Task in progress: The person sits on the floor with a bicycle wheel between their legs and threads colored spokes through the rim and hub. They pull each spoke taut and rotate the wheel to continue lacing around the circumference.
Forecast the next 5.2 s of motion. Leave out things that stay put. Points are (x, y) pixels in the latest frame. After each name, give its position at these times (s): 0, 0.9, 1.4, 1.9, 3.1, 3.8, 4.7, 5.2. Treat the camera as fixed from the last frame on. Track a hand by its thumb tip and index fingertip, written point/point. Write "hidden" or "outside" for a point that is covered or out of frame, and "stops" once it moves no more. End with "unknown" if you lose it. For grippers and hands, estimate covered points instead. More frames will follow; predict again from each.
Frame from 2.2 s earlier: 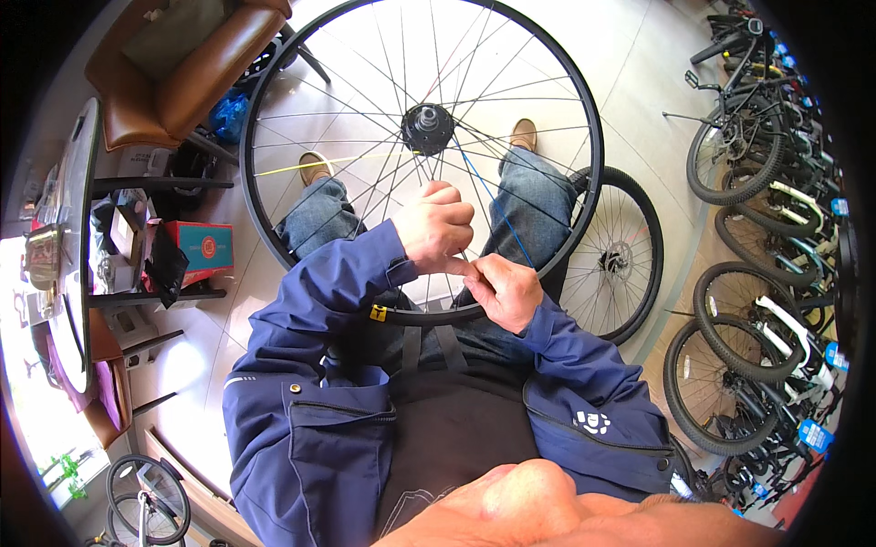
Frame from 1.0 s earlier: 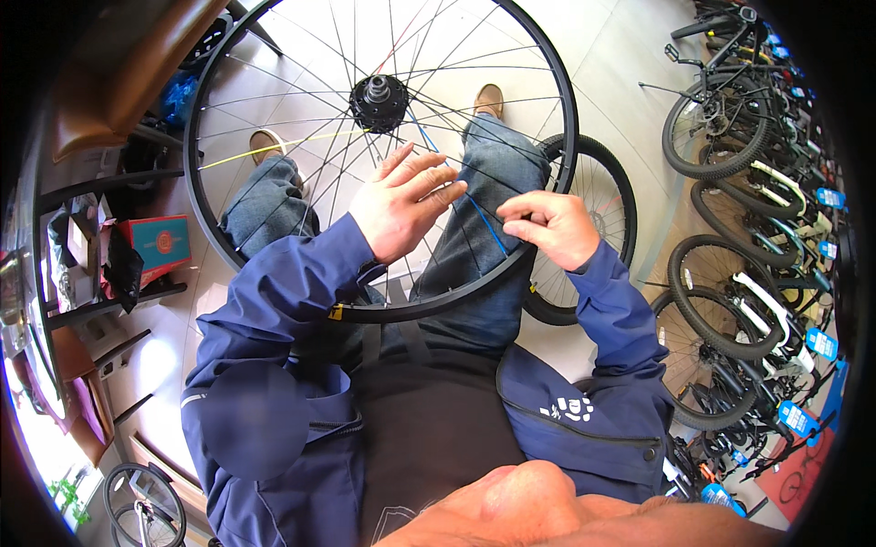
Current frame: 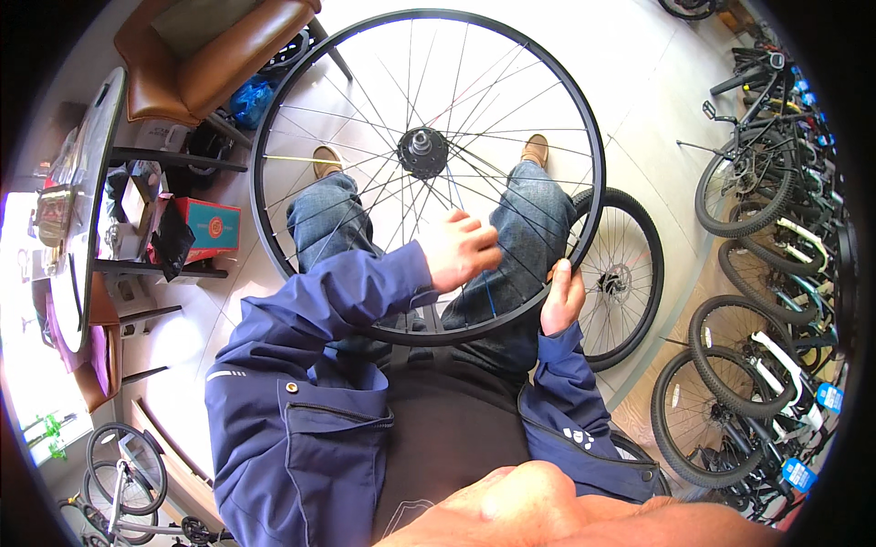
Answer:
black bicycle wheel with colored spokes: (424, 159) (426, 166) (398, 186) (386, 195) (412, 162) stops
left hand: (483, 269)/(490, 259) (490, 287)/(499, 276) (473, 302)/(491, 278) (474, 295)/(493, 268) (498, 278)/(501, 264) (490, 276)/(495, 267) stops
right hand: (565, 260)/(551, 268) (580, 254)/(572, 257) (489, 213)/(489, 212) (480, 185)/(484, 184) (512, 268)/(513, 261) (519, 276)/(519, 262) (523, 292)/(528, 282) (522, 289)/(527, 278)

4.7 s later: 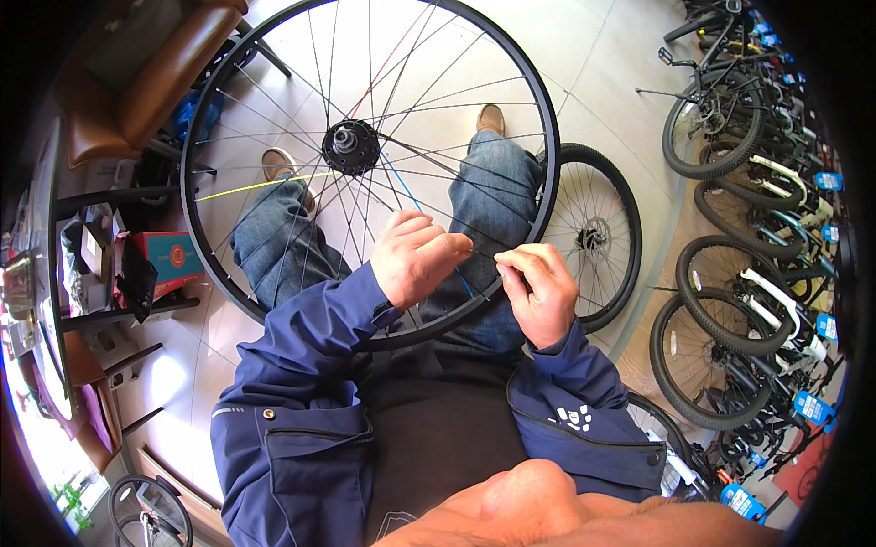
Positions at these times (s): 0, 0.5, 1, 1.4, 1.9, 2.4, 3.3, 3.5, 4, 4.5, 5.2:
black bicycle wheel with colored spokes: (353, 152) (354, 152) (352, 152) (353, 153) (352, 151) (352, 153) (353, 149) (352, 149) (359, 148) (367, 143) (370, 143)
thin metal nipple insertion tool: (498, 261) (494, 260) (490, 259) (533, 295) (518, 291) (511, 288) hidden hidden hidden hidden hidden
left hand: (458, 255)/(465, 245) (456, 259)/(465, 246) (458, 263)/(468, 246) (464, 266)/(468, 254) (458, 263)/(463, 253) (458, 263)/(462, 252) (476, 280)/(496, 270) (474, 281)/(492, 268) (492, 280)/(496, 271) (498, 274)/(501, 266) (502, 274)/(505, 263)
right hand: (501, 267)/(504, 256) (500, 264)/(502, 252) (497, 262)/(504, 254) (539, 303)/(540, 299) (517, 293)/(520, 290) (511, 292)/(518, 287) (506, 287)/(514, 284) (506, 290)/(515, 284) (515, 284)/(521, 280) stops

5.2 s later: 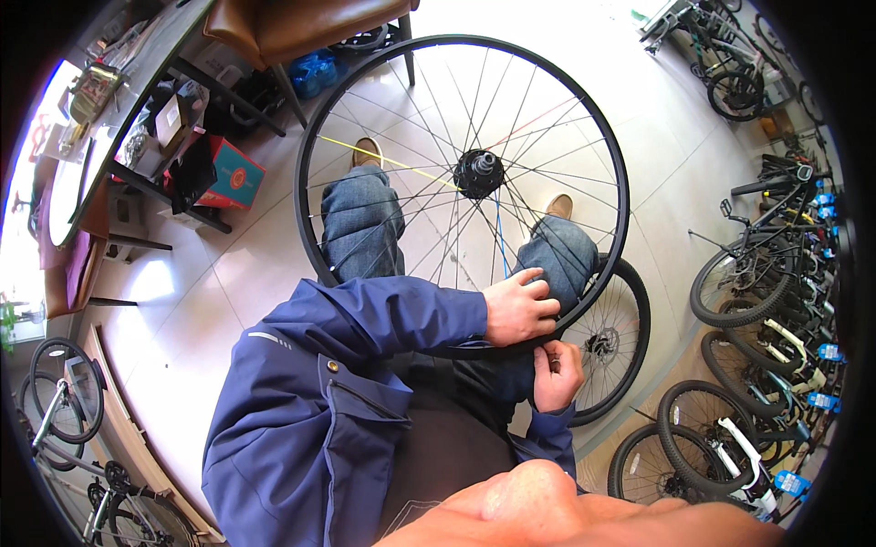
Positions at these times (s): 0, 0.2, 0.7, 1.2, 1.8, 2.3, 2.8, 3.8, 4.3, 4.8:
left hand: (532, 335)/(538, 327) (530, 334)/(537, 327) (529, 333)/(537, 326) (526, 334)/(535, 326) (522, 334)/(534, 328) (514, 325)/(531, 322) (505, 318)/(526, 318) stops
right hand: (538, 349)/(547, 348) (540, 347)/(547, 347) (539, 345)/(547, 344) (537, 345)/(546, 343) (533, 353)/(544, 349) (539, 367)/(542, 361) (531, 364)/(533, 358) stops

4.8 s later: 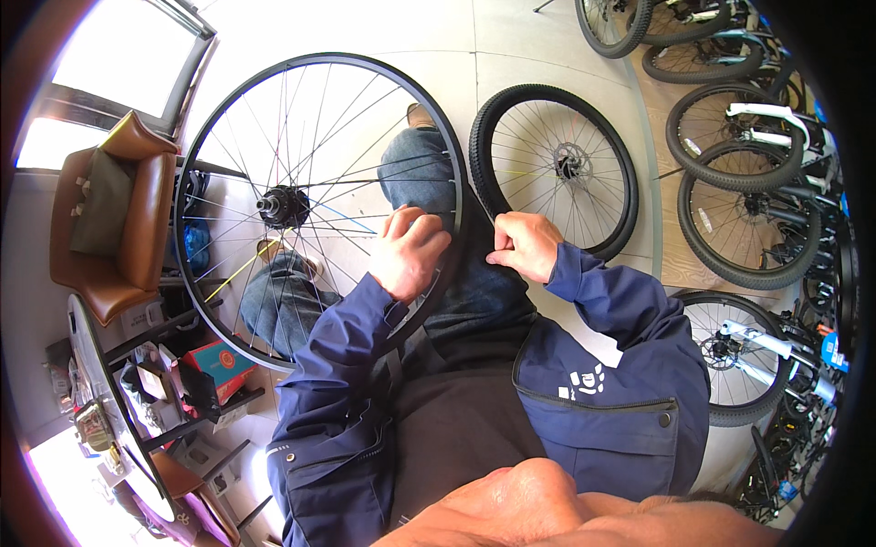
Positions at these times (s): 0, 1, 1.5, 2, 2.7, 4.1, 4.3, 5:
black bicycle wheel with colored spokes: (289, 208) (290, 208) (296, 205) (319, 200) (288, 187) (306, 189) stops
thin metal nipple insertion tool: (489, 241) (506, 230) (464, 97) (461, 81) hidden (446, 257) (444, 251) (462, 165)
left hand: (435, 251)/(446, 239) (436, 254)/(447, 238) (447, 259)/(452, 242) (384, 256)/(368, 228) (201, 295)/(214, 293) (311, 249)/(291, 236) (345, 245)/(320, 238) (348, 251)/(337, 253)
right hand: (491, 258)/(504, 246) (511, 233)/(515, 223) (451, 103)/(450, 120) (441, 98)/(449, 114) (459, 135)/(468, 147) (437, 258)/(439, 254) (436, 253)/(439, 251) (455, 198)/(447, 199)

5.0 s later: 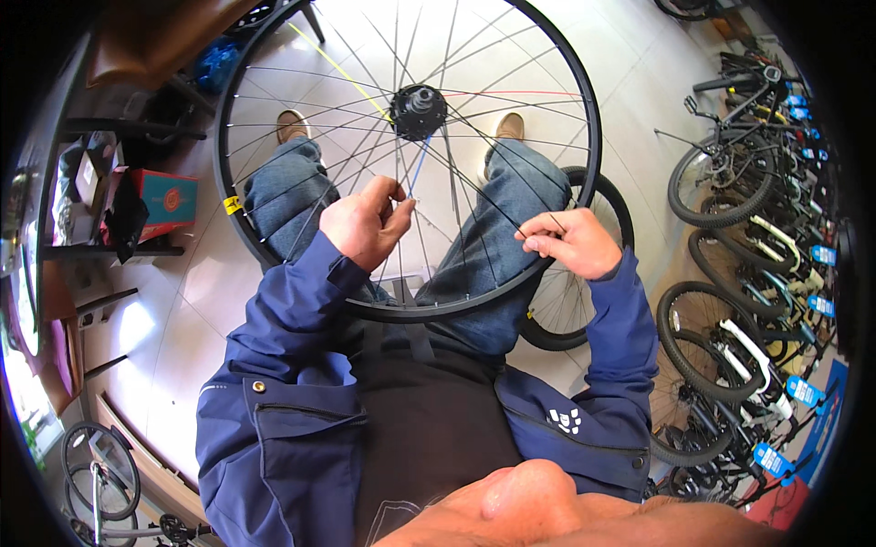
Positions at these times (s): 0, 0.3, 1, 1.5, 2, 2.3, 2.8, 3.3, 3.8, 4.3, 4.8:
black bicycle wheel with colored spokes: (416, 120) (415, 123) (418, 122) (416, 123) (415, 123) (410, 123) (398, 139) (374, 163) (397, 135) (416, 119) (419, 120)
left hand: (410, 207)/(396, 199) (408, 207)/(394, 203) (409, 208)/(397, 200) (408, 206)/(392, 192) (487, 244)/(506, 230) (473, 247)/(500, 234) (479, 272)/(506, 242) (479, 257)/(502, 232) (482, 258)/(505, 230) (503, 243)/(514, 227) (504, 240)/(510, 232)
right hand: (531, 241)/(521, 235) (535, 242)/(529, 237) (514, 257)/(513, 249) (514, 258)/(512, 251) (511, 259)/(510, 248) (597, 231)/(582, 229) (482, 219)/(483, 219) (426, 217)/(433, 213) (483, 257)/(482, 256) (537, 251)/(539, 242) (527, 243)/(538, 240)

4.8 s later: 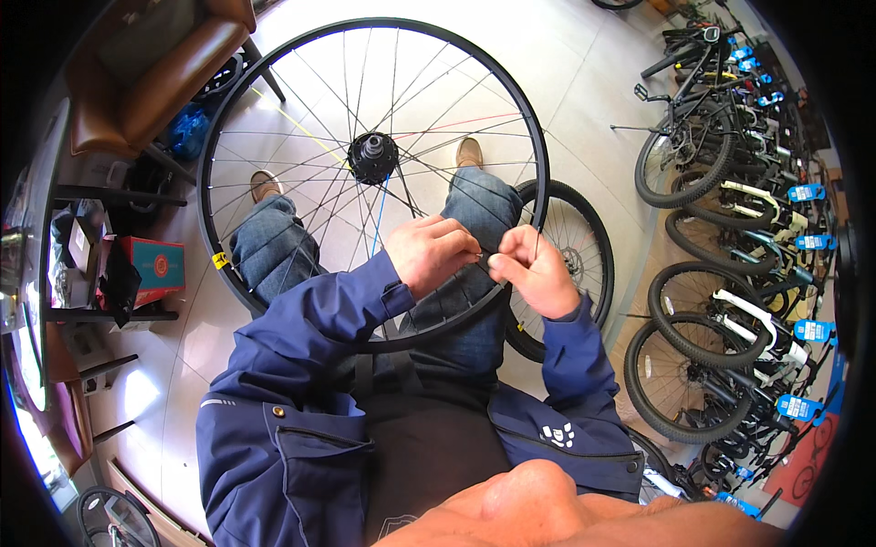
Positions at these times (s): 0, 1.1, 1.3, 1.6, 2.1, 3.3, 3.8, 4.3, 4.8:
thin metal nipple insertion tool: hidden (494, 255) (495, 255) (498, 257) (521, 277) (507, 302) stops
left hand: (469, 260)/(474, 251) (467, 253)/(467, 243) (467, 253)/(467, 243) (465, 255)/(467, 245) (465, 267)/(477, 248) (451, 267)/(463, 259) (453, 267)/(463, 258) (453, 266)/(464, 258) (459, 282)/(479, 269)
right hand: (492, 259)/(504, 254) (509, 268)/(507, 256) (508, 268)/(506, 256) (509, 265)/(509, 255) (528, 288)/(529, 282) (509, 306)/(511, 304) (507, 304)/(511, 302) stops

